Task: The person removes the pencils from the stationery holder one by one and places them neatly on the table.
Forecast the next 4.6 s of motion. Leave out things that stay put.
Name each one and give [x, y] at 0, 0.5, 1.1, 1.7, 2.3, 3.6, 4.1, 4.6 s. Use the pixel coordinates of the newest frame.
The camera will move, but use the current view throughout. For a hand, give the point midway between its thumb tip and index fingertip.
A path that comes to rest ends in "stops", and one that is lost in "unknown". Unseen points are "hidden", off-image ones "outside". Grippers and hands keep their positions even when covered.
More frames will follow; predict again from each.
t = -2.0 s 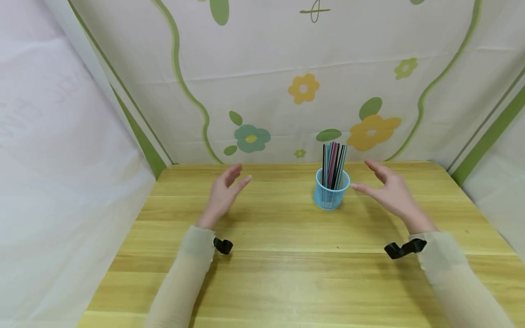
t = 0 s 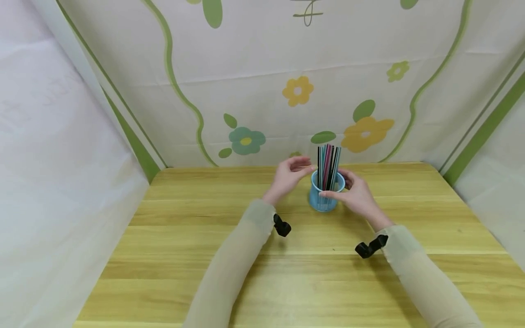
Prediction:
black striped pencil: [318, 173] [318, 173] [318, 174] [316, 172] [312, 163] [287, 145] [283, 154] [287, 171]
left hand: [313, 163] [321, 166] [322, 168] [320, 164] [312, 151] [286, 133] [283, 142] [286, 159]

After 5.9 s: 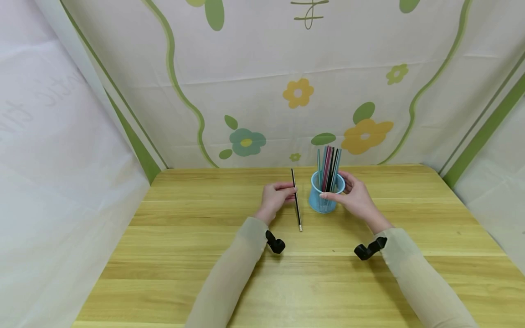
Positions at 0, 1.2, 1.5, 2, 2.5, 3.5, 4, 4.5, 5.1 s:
left hand: [296, 188] [297, 194] [298, 195] [298, 196] [297, 194] [307, 169] [312, 169] [315, 170] [319, 170]

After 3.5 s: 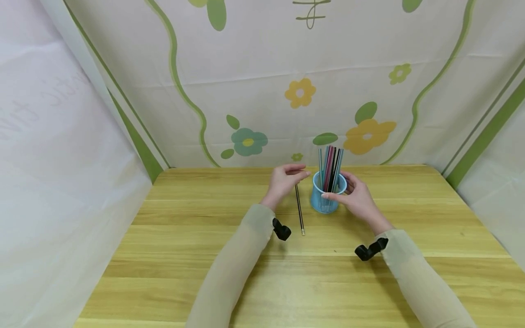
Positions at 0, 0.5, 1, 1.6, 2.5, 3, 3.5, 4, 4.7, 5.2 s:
teal striped pencil: [321, 175] [321, 175] [321, 175] [321, 175] [322, 175] [320, 174] [319, 170] [314, 161] [301, 154] [291, 154]
left hand: [309, 169] [314, 169] [317, 170] [321, 170] [324, 171] [323, 170] [321, 162] [314, 154] [299, 145] [290, 145]

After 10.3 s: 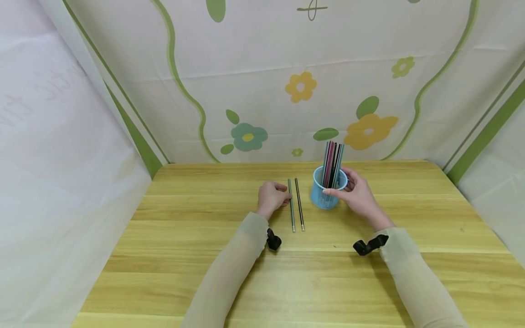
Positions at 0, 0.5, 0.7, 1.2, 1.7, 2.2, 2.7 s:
left hand: [290, 193] [291, 192] [289, 187] [297, 171] [317, 159] [326, 159] [328, 164]

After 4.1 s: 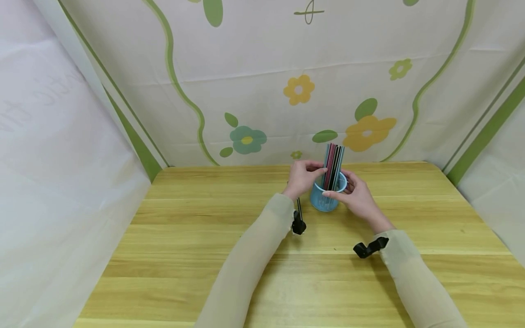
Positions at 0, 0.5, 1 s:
teal striped pencil: [326, 169] [322, 169] [319, 160]
left hand: [328, 167] [325, 165] [321, 153]

